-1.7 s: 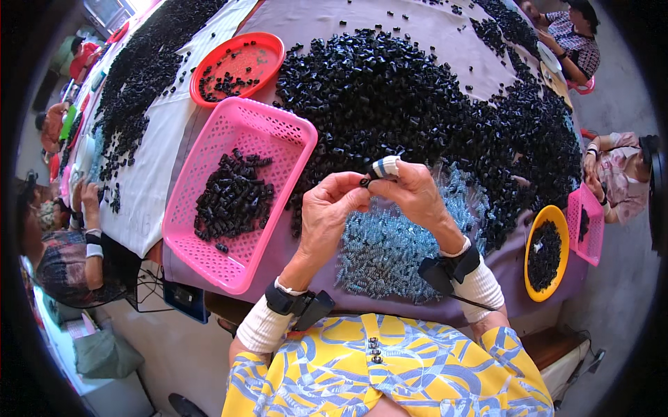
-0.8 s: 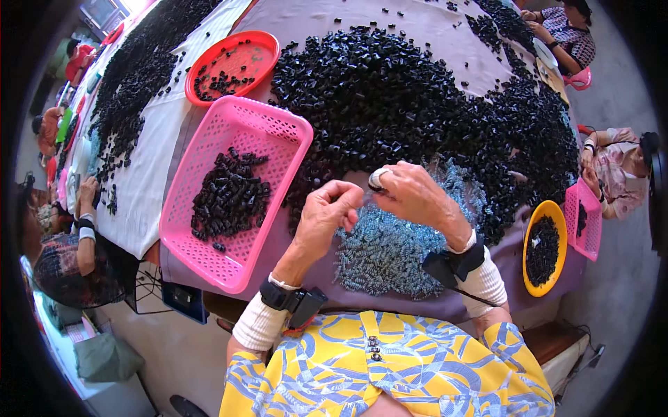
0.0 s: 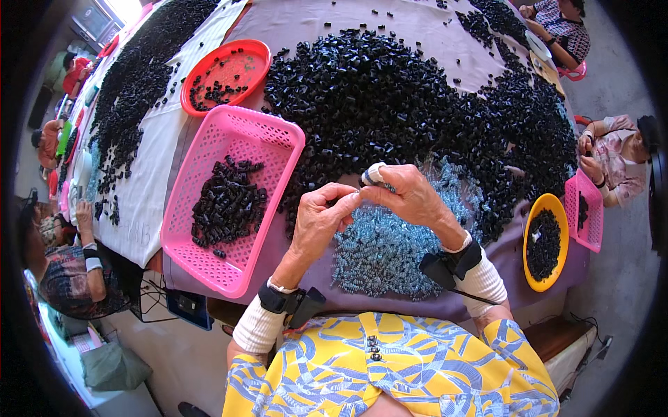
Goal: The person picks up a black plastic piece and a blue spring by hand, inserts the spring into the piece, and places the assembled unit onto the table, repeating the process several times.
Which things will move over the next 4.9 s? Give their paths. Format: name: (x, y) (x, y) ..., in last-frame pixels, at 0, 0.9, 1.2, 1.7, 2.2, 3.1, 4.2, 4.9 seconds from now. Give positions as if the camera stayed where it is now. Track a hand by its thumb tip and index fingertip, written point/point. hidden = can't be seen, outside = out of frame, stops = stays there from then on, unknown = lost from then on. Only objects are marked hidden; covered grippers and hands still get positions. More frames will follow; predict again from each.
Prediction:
black plastic clip piece: hidden hidden hidden (341, 198) (346, 193) (351, 188) (309, 177) (311, 181)
small blue spring: (358, 194) (363, 198) (362, 196) (354, 194) (347, 192) hidden (309, 176) (312, 180)
left hand: (357, 195)/(360, 197) (357, 197)/(359, 197) (358, 198)/(361, 200) (354, 201)/(353, 178) (357, 197)/(346, 183) (356, 196)/(355, 182) (315, 181)/(311, 172) (318, 184)/(314, 175)
right hand: (364, 193)/(370, 186) (371, 208)/(379, 196) (367, 202)/(370, 191) (370, 190)/(376, 182) (354, 192)/(362, 182) (361, 187)/(367, 177) (351, 200)/(349, 193) (366, 175)/(361, 172)

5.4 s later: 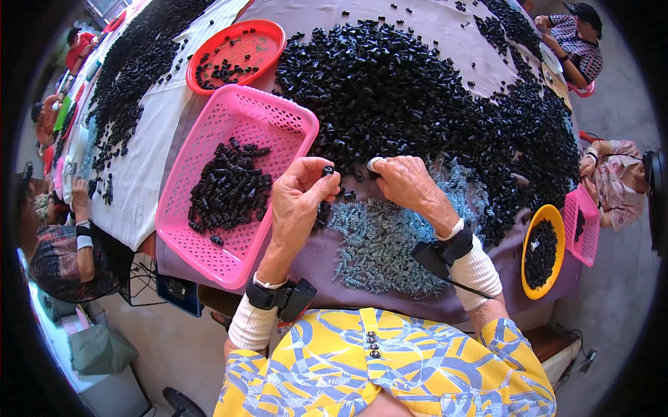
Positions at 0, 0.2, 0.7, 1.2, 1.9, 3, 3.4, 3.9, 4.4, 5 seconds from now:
black plastic clip piece: (323, 171) (323, 171) (288, 160) (288, 161) (318, 167) (354, 157) (358, 161) (364, 162) (366, 165) (370, 168)
small blue spring: (324, 170) (324, 170) (289, 159) hidden hidden (355, 156) (359, 160) (365, 161) hidden hidden
right hand: (383, 175)/(380, 172) (371, 170)/(366, 163) (372, 186)/(363, 180) (385, 166)/(387, 164) (373, 166)/(379, 163) (376, 172)/(385, 159) (377, 175)/(383, 166) (389, 167)/(394, 159) (387, 171)/(388, 163) (388, 174)/(394, 171)

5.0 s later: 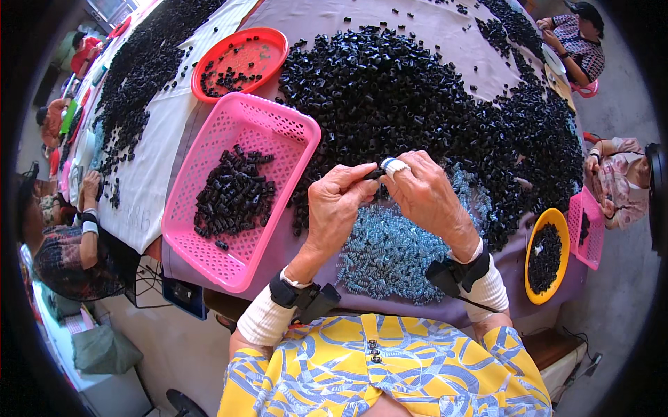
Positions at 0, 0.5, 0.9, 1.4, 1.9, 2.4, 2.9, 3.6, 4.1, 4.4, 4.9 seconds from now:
black plastic clip piece: (371, 175) (375, 179) (375, 179) (376, 179) (378, 180) (379, 187) (381, 185) (383, 182) (381, 179) (382, 183) hidden
black plastic clip piece: (379, 172) (382, 175) (381, 177) (383, 182) (389, 183) (387, 190) (388, 184) (389, 175) (394, 186) (395, 188) hidden
left hand: (371, 184)/(373, 164) (372, 185)/(377, 172) (371, 188)/(376, 172) (373, 188)/(376, 175) (367, 174)/(381, 182) (369, 180)/(380, 186) (379, 185)/(385, 187) (369, 178)/(377, 178) (368, 180)/(379, 181) (367, 179)/(382, 185) (369, 176)/(386, 187)
right hand: (388, 181)/(394, 178) (389, 184)/(393, 181) (389, 184)/(394, 184) (383, 191)/(390, 185) (374, 187)/(391, 178) (374, 196)/(391, 184) (380, 194)/(388, 186) (391, 182)/(402, 176) (379, 192)/(394, 176) (382, 191)/(394, 179) (376, 191)/(386, 181)

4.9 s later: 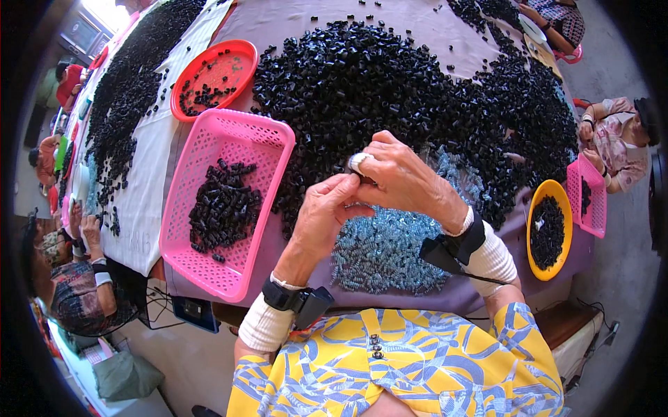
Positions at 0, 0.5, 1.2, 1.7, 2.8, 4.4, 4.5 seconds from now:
black plastic clip piece: hidden hidden (345, 163) (338, 180) (343, 185) stops
left hand: (346, 172)/(366, 181) (244, 177)/(270, 172) (334, 171)/(337, 158) (329, 178)/(337, 172) (347, 185)/(347, 179) stops
right hand: (356, 186)/(365, 175) (373, 168)/(376, 167) (354, 171)/(364, 161) (362, 187)/(364, 183) (367, 191)/(375, 182) (359, 178)/(367, 186) (358, 180)/(368, 187)

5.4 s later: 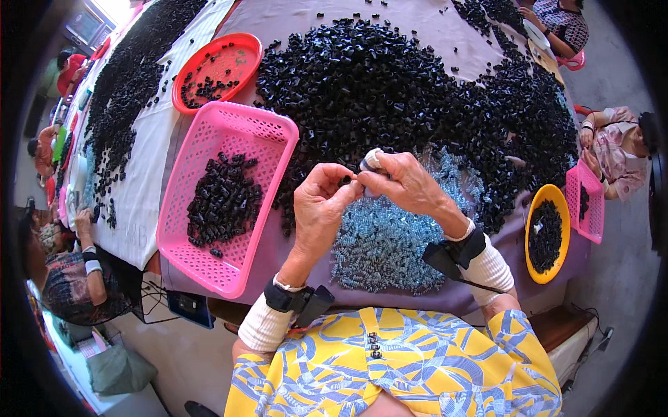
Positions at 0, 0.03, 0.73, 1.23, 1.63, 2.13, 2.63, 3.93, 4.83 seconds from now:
black plastic clip piece: (344, 181) (344, 180) (353, 180) (335, 166) (319, 164) (329, 163) (342, 161) (353, 167) (357, 165)
small blue spring: (355, 178) (354, 177) (353, 179) (336, 165) (320, 163) (330, 162) (343, 160) hidden hidden
black plastic clip piece: hidden hidden hidden hidden hidden (351, 162) (358, 160) (359, 161) (365, 160)
left hand: (356, 182)/(351, 175) (355, 181)/(351, 175) (356, 188)/(356, 172) (338, 174)/(336, 156) (326, 171)/(324, 154) (334, 166)/(338, 155) (351, 165)/(349, 152) (358, 173)/(358, 155) (357, 174)/(359, 157)
right hand: (362, 175)/(375, 178) (363, 175)/(376, 178) (365, 179)/(372, 171) (345, 167)/(355, 152) (358, 176)/(358, 174) (355, 168)/(351, 158) (362, 168)/(365, 153) (364, 167)/(370, 156) (370, 166)/(377, 164)

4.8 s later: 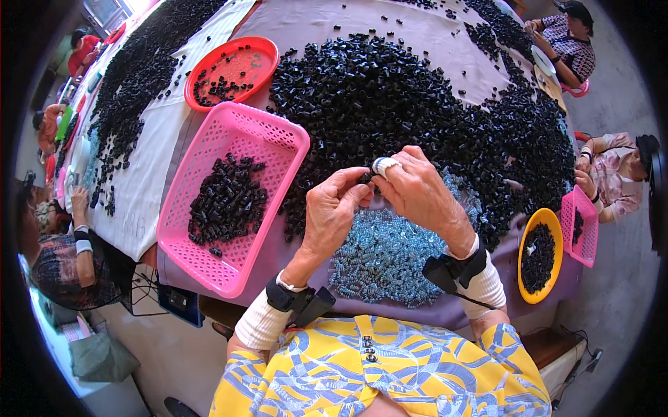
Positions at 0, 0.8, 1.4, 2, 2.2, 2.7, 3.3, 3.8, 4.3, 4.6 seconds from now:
black plastic clip piece: (364, 178) (364, 179) (364, 184) (368, 187) (367, 190) (366, 193) (368, 194) (367, 188) hidden hidden
black plastic clip piece: (373, 174) (372, 175) (369, 180) (374, 190) (376, 194) (375, 196) (376, 200) (378, 193) hidden hidden
left hand: (363, 187)/(366, 171) (362, 187)/(368, 173) (364, 192)/(366, 176) (362, 189)/(366, 181) (359, 186)/(369, 185) (357, 189)/(372, 193) (358, 191)/(370, 192) (344, 177)/(367, 190) (314, 175)/(329, 170) (230, 183)/(257, 179)
right hand: (377, 180)/(384, 179) (375, 183)/(382, 179) (381, 186)/(381, 182) (367, 196)/(376, 185) (366, 196)/(375, 181) (366, 200)/(376, 184) (364, 202)/(376, 191) (365, 193)/(375, 182) (368, 176)/(377, 162) (374, 188)/(378, 190)

